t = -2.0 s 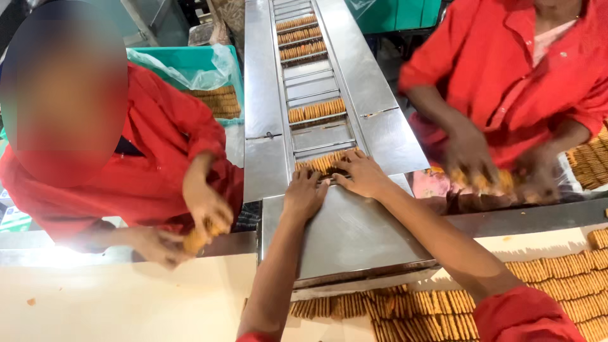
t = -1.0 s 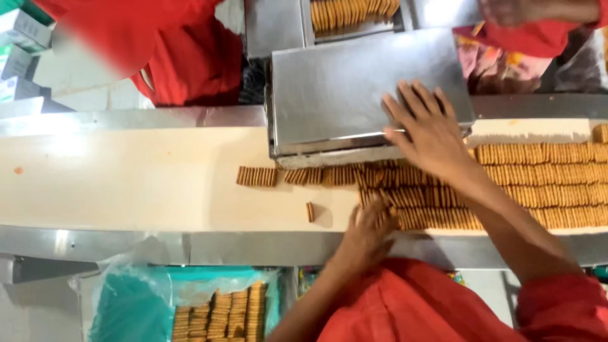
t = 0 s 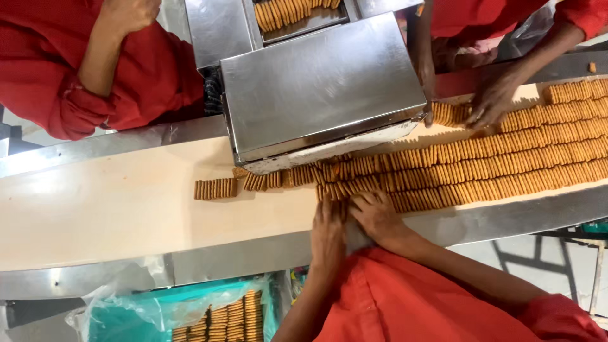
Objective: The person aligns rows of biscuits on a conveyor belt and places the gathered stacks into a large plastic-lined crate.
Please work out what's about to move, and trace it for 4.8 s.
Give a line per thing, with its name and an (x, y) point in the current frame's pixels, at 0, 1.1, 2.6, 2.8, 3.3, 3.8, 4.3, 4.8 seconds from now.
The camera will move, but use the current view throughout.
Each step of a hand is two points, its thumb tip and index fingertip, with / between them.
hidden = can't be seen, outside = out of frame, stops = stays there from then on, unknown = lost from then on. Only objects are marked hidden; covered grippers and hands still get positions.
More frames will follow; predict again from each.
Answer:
short biscuit stack: (348, 205) (367, 216) (307, 66) (307, 69) (306, 73) stops
left hand: (336, 227)/(338, 199) (368, 239)/(355, 206) (304, 80)/(286, 49) (303, 81)/(285, 56) (302, 81)/(285, 55) (302, 81)/(285, 57) (304, 84)/(288, 61) (304, 85)/(288, 61)
right hand: (356, 215)/(349, 205) (388, 229)/(374, 204) (310, 87)/(298, 47) (310, 91)/(299, 52) (309, 96)/(300, 57) (309, 97)/(301, 58) stops

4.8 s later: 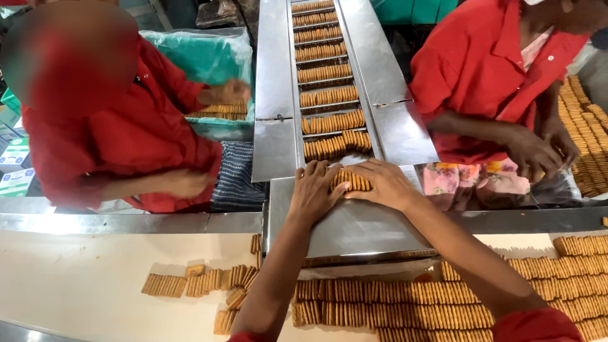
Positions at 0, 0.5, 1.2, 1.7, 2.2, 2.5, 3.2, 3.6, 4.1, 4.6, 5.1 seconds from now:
short biscuit stack: (351, 180) (352, 180) (348, 179) (351, 181) (360, 184) (359, 192) stops
left hand: (347, 186)/(338, 165) (350, 187)/(336, 165) (336, 178)/(330, 160) (337, 175)/(328, 169) (357, 193)/(343, 170) (355, 192)/(342, 172) (350, 194)/(339, 177) (356, 199)/(344, 177) (344, 188)/(332, 173) (338, 185)/(323, 174) (335, 183)/(322, 174)
right hand: (348, 198)/(347, 167) (348, 197)/(347, 168) (349, 195)/(348, 164) (348, 198)/(350, 167) (361, 196)/(356, 167) (360, 204)/(357, 174) (365, 201)/(360, 174) (361, 204)/(357, 175) (377, 185)/(374, 166) (419, 32)/(369, 23) outside

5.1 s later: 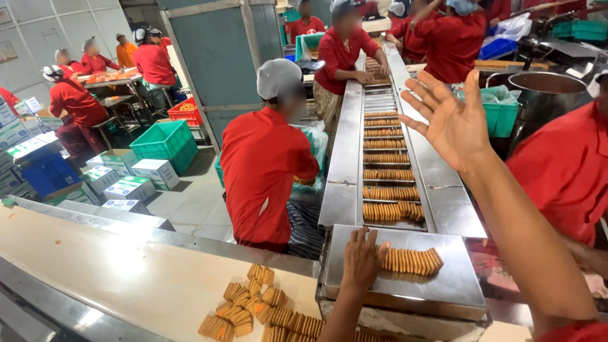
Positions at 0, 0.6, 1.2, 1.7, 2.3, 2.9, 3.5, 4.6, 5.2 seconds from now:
short biscuit stack: (411, 260) (410, 260) (414, 269) (418, 272) (419, 270) (429, 262) (419, 217) hidden hidden
short biscuit stack: hidden hidden (273, 323) (273, 323) (273, 323) (273, 323) (273, 323) (246, 329) (245, 341)
left hand: (387, 246)/(376, 235) (399, 254)/(388, 240) (400, 257)/(388, 246) (402, 258)/(392, 247) (402, 257)/(392, 245) (418, 283)/(416, 251) (408, 306)/(405, 283) (232, 337)/(232, 315) outside/(238, 328)
right hand: (479, 75)/(416, 76) (408, 277)/(411, 245) (422, 273)/(426, 247) (427, 274)/(431, 250) (426, 273)/(434, 247) (429, 282)/(427, 248) (419, 277)/(419, 250) outside/(268, 327) outside/(258, 328)

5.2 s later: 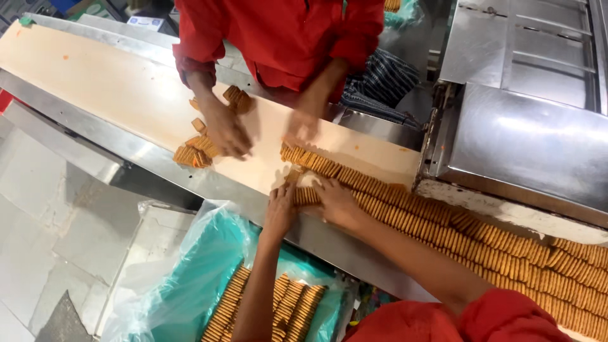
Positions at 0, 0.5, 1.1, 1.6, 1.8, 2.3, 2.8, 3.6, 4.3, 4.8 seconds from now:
short biscuit stack: (306, 196) (490, 154) (573, 73) (573, 73) (573, 73) (573, 73) hidden hidden hidden hidden
short biscuit stack: hidden (374, 207) (374, 207) (346, 220) (337, 215) (582, 93) (588, 54) hidden hidden hidden
short biscuit stack: hidden hidden hidden (417, 230) (417, 230) (417, 230) (417, 230) (424, 222) (546, 61) (546, 61)
short biscuit stack: hidden hidden hidden (374, 180) (374, 180) (374, 180) (374, 180) (374, 180) (374, 180) (320, 194)
left hand: (293, 205)/(293, 183) (470, 179)/(474, 132) (454, 216)/(470, 192) (333, 232)/(333, 203) (329, 226)/(328, 199) (541, 115)/(547, 74) (446, 238)/(462, 210) (407, 237)/(414, 205) (496, 139)/(507, 105) (313, 206)/(302, 178)
right hand: (318, 209)/(314, 182) (480, 179)/(489, 144) (509, 172)/(519, 132) (361, 236)/(357, 214) (348, 229)/(342, 205) (554, 115)/(573, 77) (488, 209)/(500, 167) (423, 237)/(425, 203) (540, 105)/(559, 65) (338, 214)/(336, 198)

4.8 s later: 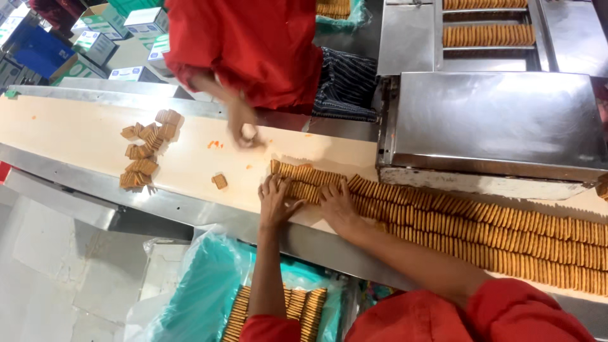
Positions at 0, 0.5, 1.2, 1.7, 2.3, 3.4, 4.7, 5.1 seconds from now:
short biscuit stack: (302, 191) (281, 194) (496, 44) (517, 47) (517, 47) hidden hidden hidden
long row of biscuits: (442, 242) (442, 242) (442, 242) (442, 242) (413, 232) (439, 225) (311, 336) outside
left hand: (303, 204)/(289, 178) (282, 203)/(276, 182) (483, 66)/(476, 36) (282, 183)/(276, 171) (338, 230)/(339, 201) (363, 233)/(365, 199) (323, 330)/(308, 310) outside
right hand: (327, 209)/(324, 194) (291, 193)/(284, 177) (486, 69)/(493, 41) (455, 189)/(460, 147) (467, 270)/(471, 245) (452, 261)/(443, 230) (378, 315)/(362, 290) outside

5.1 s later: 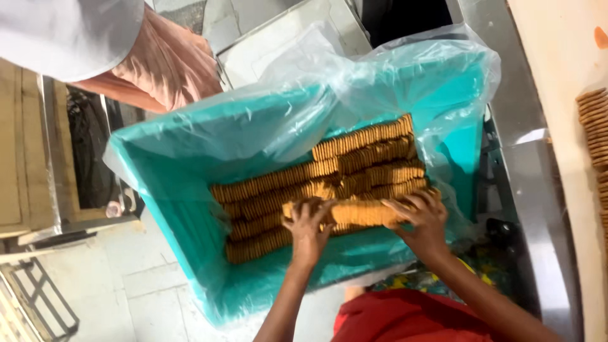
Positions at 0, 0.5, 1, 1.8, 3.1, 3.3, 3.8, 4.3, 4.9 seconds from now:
long row of biscuits: (361, 212) (287, 161) (278, 153) (325, 171) (325, 171) (325, 171) hidden hidden hidden
long row of biscuits: outside outside outside outside (580, 173) (538, 206) (359, 153) (367, 133) (417, 118)
left hand: (332, 227)/(332, 201) (251, 182)/(239, 167) (288, 158)/(278, 145) (372, 175)/(370, 155) (534, 160)/(572, 141) (476, 199)/(499, 170) (338, 170)/(329, 145) (344, 146)/(334, 126) (487, 210)/(499, 187)
right hand: (387, 224)/(384, 200) (338, 178)/(313, 161) (327, 183)/(327, 159) (474, 237)/(480, 215) (577, 210)/outside (549, 237)/(574, 209) (383, 162)/(379, 138) (404, 118)/(399, 99) (520, 324)/(524, 303)

